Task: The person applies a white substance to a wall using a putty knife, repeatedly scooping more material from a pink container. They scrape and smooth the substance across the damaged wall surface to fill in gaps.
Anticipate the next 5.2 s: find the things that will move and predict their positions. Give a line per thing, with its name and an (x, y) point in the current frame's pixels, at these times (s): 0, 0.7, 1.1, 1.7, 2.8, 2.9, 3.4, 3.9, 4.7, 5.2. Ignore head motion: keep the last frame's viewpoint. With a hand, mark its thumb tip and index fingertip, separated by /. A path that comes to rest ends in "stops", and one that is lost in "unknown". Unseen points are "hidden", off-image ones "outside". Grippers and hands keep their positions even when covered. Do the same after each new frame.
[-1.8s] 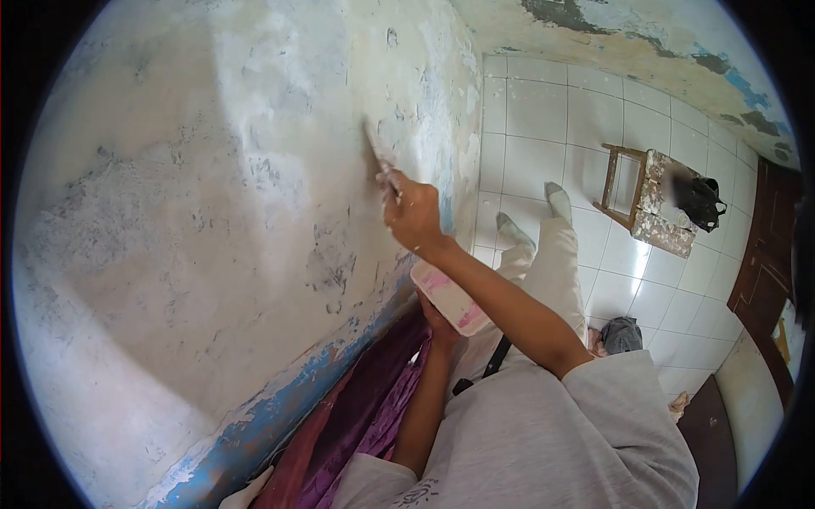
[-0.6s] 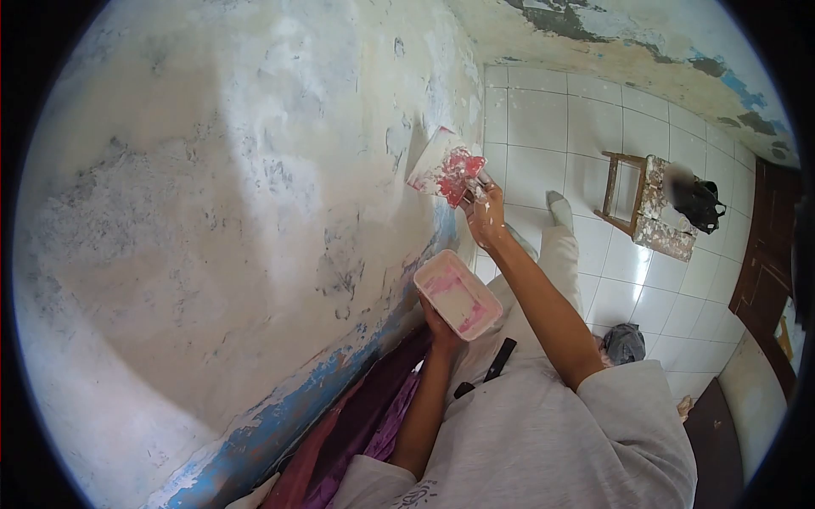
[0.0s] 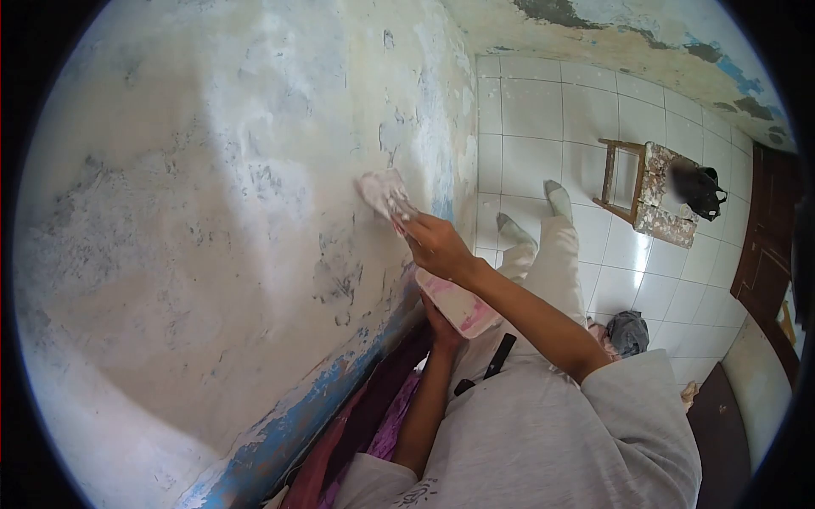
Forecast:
red putty knife: (386, 197) (395, 181) (388, 159) (442, 151) (404, 188) (406, 206) (409, 178) (493, 225) (509, 281) (533, 261)
pink plastic container: (458, 300) (462, 294) (459, 296) (457, 294) (460, 297) (462, 296) (458, 294) (460, 281) (483, 229) (512, 241)
left hand: (420, 293)/(446, 273) (421, 286)/(449, 268) (420, 287)/(445, 266) (418, 292)/(443, 271) (420, 293)/(445, 273) (423, 289)/(450, 270) (417, 293)/(446, 270) (410, 278)/(436, 247) (423, 242)/(460, 196) (442, 262)/(474, 198)
right hand: (413, 233)/(396, 217) (421, 205)/(412, 185) (400, 189)/(389, 171) (449, 153)/(443, 144) (430, 212)/(417, 193) (437, 225)/(420, 206) (421, 193)/(412, 174) (506, 231)/(498, 216) (556, 293)/(537, 256) (583, 268)/(556, 240)

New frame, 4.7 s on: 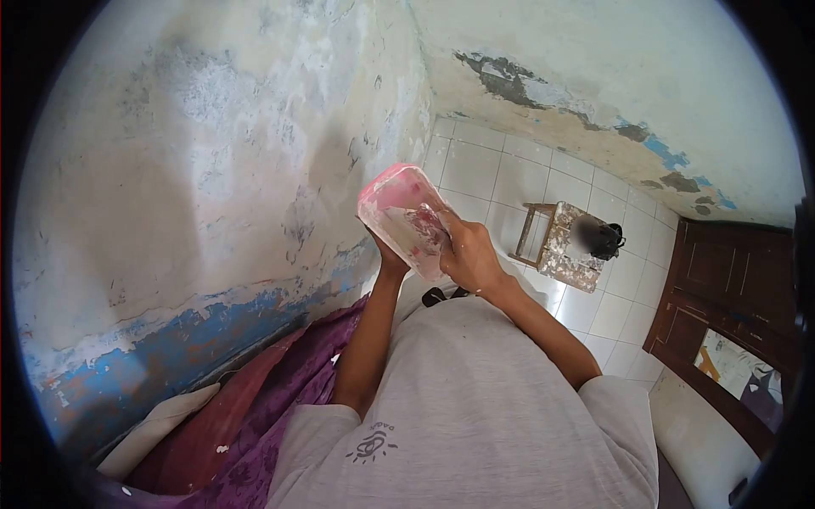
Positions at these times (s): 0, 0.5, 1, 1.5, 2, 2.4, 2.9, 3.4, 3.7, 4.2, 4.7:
red putty knife: (418, 227) (435, 221) (440, 201) (360, 189) (380, 192) (341, 215) (351, 180) (368, 186) (350, 152) (349, 162) (343, 191)
pink plastic container: (406, 219) (424, 220) (394, 268) (373, 297) (370, 305) (373, 304) (376, 291) (378, 281) (378, 275) (371, 277) (369, 276)
left hand: (363, 219)/(395, 194) (376, 221)/(405, 190) (354, 272)/(373, 247) (334, 294)/(353, 276) (332, 300)/(355, 284) (336, 297)/(359, 281) (337, 294)/(358, 273) (341, 290)/(358, 266) (341, 285)/(360, 259) (332, 285)/(348, 258) (331, 283)/(345, 257)
right hand: (448, 241)/(437, 212) (468, 230)/(451, 211) (451, 203)/(444, 193) (362, 204)/(360, 188) (384, 205)/(380, 189) (349, 230)/(343, 216) (351, 170)/(352, 184) (363, 177)/(363, 187) (351, 142)/(343, 147) (346, 151)/(341, 159) (339, 182)/(343, 194)

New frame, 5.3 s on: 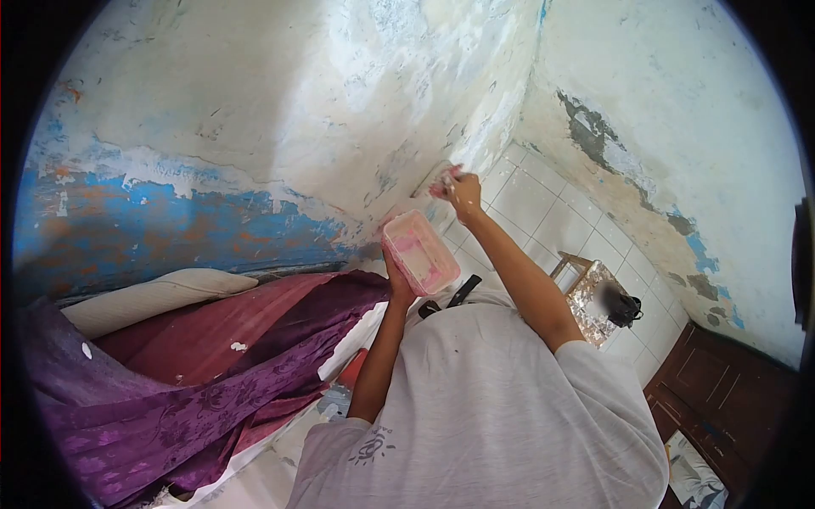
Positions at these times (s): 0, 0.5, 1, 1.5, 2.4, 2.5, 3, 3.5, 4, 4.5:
red putty knife: (442, 183) (473, 164) (434, 196) (474, 129) (466, 205) (467, 202) (482, 198) (432, 175) (449, 180) (461, 188)
pink plastic container: (420, 253) (415, 263) (410, 278) (415, 268) (424, 264) (427, 262) (427, 277) (427, 300) (423, 291) (426, 292)
left hand: (382, 246)/(402, 230) (376, 257)/(398, 239) (372, 271)/(395, 254) (376, 263)/(402, 247) (385, 259)/(411, 245) (387, 257)/(414, 242) (391, 276)/(414, 260) (393, 297)/(413, 284) (391, 288)/(412, 275) (393, 289)/(415, 276)
right hand: (444, 174)/(440, 180) (482, 162)/(477, 161) (433, 188)/(429, 190) (497, 145)/(491, 136) (490, 215)/(479, 197) (495, 214)/(485, 200) (491, 201)/(489, 186) (432, 176)/(435, 167) (450, 184)/(449, 173) (464, 190)/(464, 182)

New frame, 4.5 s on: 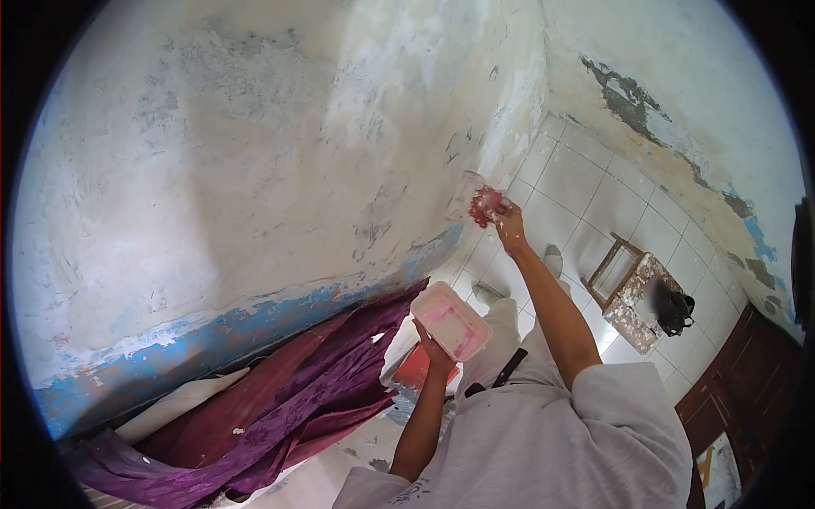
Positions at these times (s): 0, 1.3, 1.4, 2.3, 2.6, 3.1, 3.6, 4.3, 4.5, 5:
red putty knife: (479, 202) (480, 164) (444, 184) (500, 294) (531, 283) (508, 270) (497, 285) (525, 290) (525, 279) (442, 214)
pink plastic container: (451, 321) (438, 319) (441, 316) (473, 271) (493, 278) (497, 271) (500, 271) (486, 280) (457, 289) (427, 330)
left hand: (415, 321)/(440, 303) (404, 319)/(425, 298) (405, 317)/(427, 296) (439, 272)/(449, 241) (456, 287)/(459, 237) (482, 279)/(460, 236) (490, 275)/(465, 234) (432, 287)/(456, 247) (408, 294)/(434, 264) (389, 328)/(410, 309)
right hand: (482, 205)/(482, 194) (488, 169)/(485, 154) (453, 185)/(449, 171) (513, 313)/(510, 297) (541, 310)/(537, 289) (526, 296)/(512, 276) (518, 306)/(502, 285) (538, 290)/(532, 270) (537, 278)/(532, 253) (444, 237)/(445, 218)

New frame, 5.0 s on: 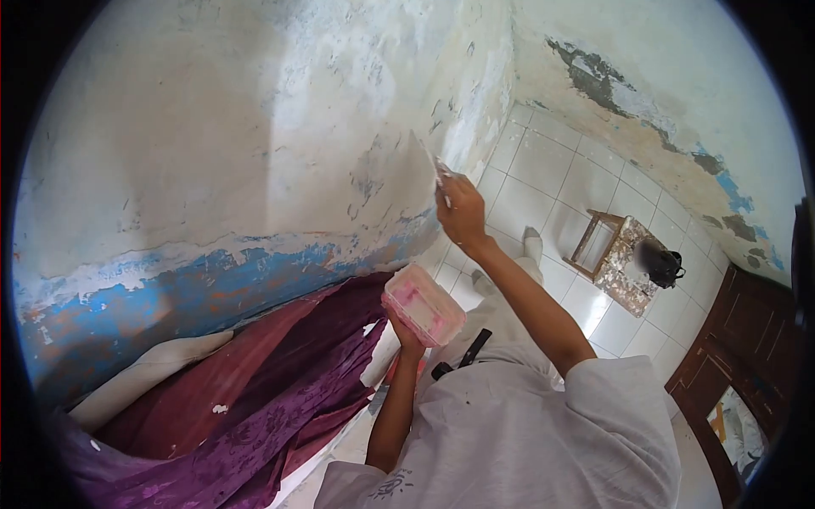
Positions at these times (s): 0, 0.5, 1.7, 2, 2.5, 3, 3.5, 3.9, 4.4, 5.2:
red putty knife: (434, 167) (413, 194) (440, 182) (442, 165) (427, 185) (420, 162) (433, 159) (454, 197) (426, 156) (433, 164)
right hand: (438, 191)/(438, 170) (416, 216)/(413, 209) (439, 207)/(440, 193) (435, 178)/(435, 166) (431, 199)/(429, 190) (417, 174)/(418, 168) (431, 169)/(430, 164) (457, 197)/(454, 188) (433, 161)/(430, 153) (436, 167)/(436, 160)

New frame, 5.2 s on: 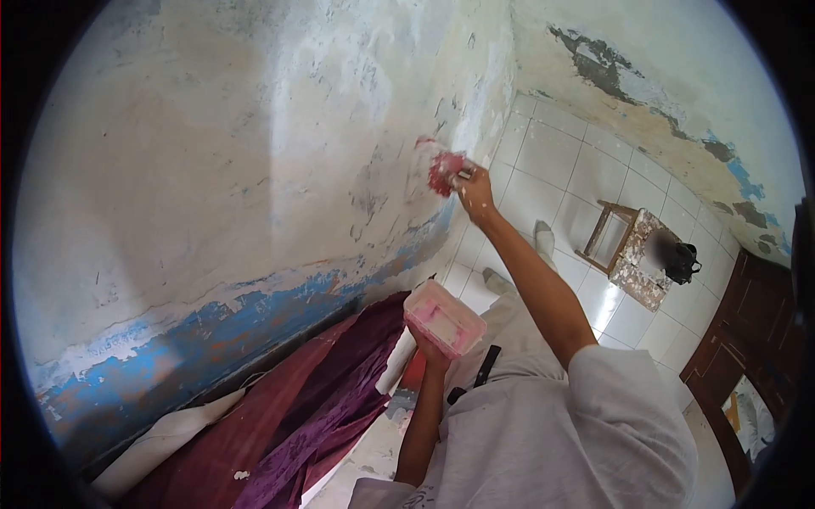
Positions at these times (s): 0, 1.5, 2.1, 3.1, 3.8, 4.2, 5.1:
red putty knife: (439, 169) (524, 249) (438, 180) (432, 164) (434, 157) (421, 192) (452, 184)
left hand: (406, 323)/(425, 302) (409, 310)/(433, 292) (403, 309)/(425, 295) (405, 305)/(424, 288) (403, 315)/(421, 298) (404, 311)/(423, 295) (401, 302)/(421, 286)
right hand: (443, 173)/(442, 164) (525, 240)/(485, 227) (438, 180)/(445, 167) (437, 166)/(450, 152) (441, 159)/(451, 148) (425, 192)/(429, 177) (453, 188)/(453, 181)

